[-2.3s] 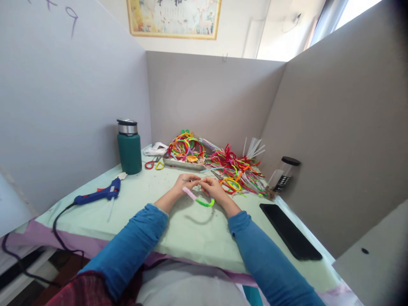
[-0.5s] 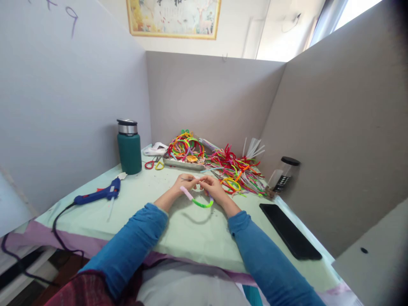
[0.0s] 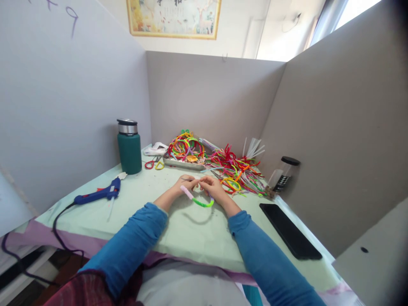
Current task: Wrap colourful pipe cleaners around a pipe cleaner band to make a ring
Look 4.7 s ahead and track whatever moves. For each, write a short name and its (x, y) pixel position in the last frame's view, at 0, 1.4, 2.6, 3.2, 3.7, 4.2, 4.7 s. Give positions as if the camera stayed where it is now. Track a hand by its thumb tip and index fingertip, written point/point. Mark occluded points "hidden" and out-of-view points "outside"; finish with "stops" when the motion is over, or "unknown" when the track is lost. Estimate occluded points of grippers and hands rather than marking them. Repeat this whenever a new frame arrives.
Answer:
multicoloured pipe cleaner band: (208, 205) (212, 209) (210, 218) (207, 213) (208, 213) (210, 214) (213, 207)
left hand: (201, 181)/(197, 189) (201, 180)/(200, 179) (197, 186)/(198, 186) (194, 188)/(194, 190) (192, 187)/(194, 189) (194, 184)/(195, 187) (197, 181)/(197, 182)

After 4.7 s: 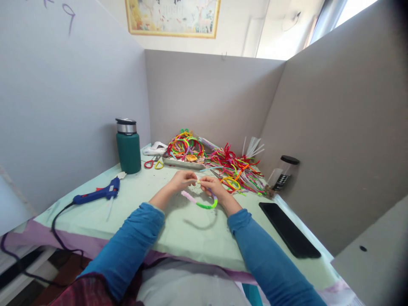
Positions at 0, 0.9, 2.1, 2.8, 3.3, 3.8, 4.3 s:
multicoloured pipe cleaner band: (212, 207) (210, 205) (211, 208) (214, 203) (218, 204) (220, 203) (210, 204)

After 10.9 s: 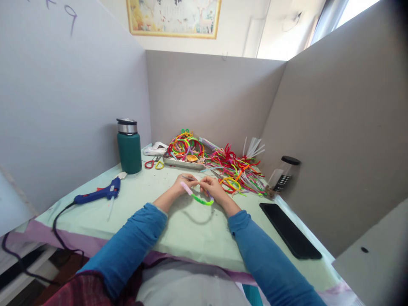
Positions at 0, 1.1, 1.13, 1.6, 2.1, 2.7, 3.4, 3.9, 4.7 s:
multicoloured pipe cleaner band: (208, 203) (208, 204) (208, 204) (208, 204) (208, 204) (209, 203) (216, 200) (219, 197) (229, 192)
left hand: (200, 183)/(197, 183) (200, 184)/(197, 184) (201, 184)/(197, 183) (201, 184)/(197, 183) (200, 184)/(198, 183) (200, 184)/(197, 183) (200, 183)/(200, 181) (203, 181)/(204, 182) (202, 182)/(205, 179)

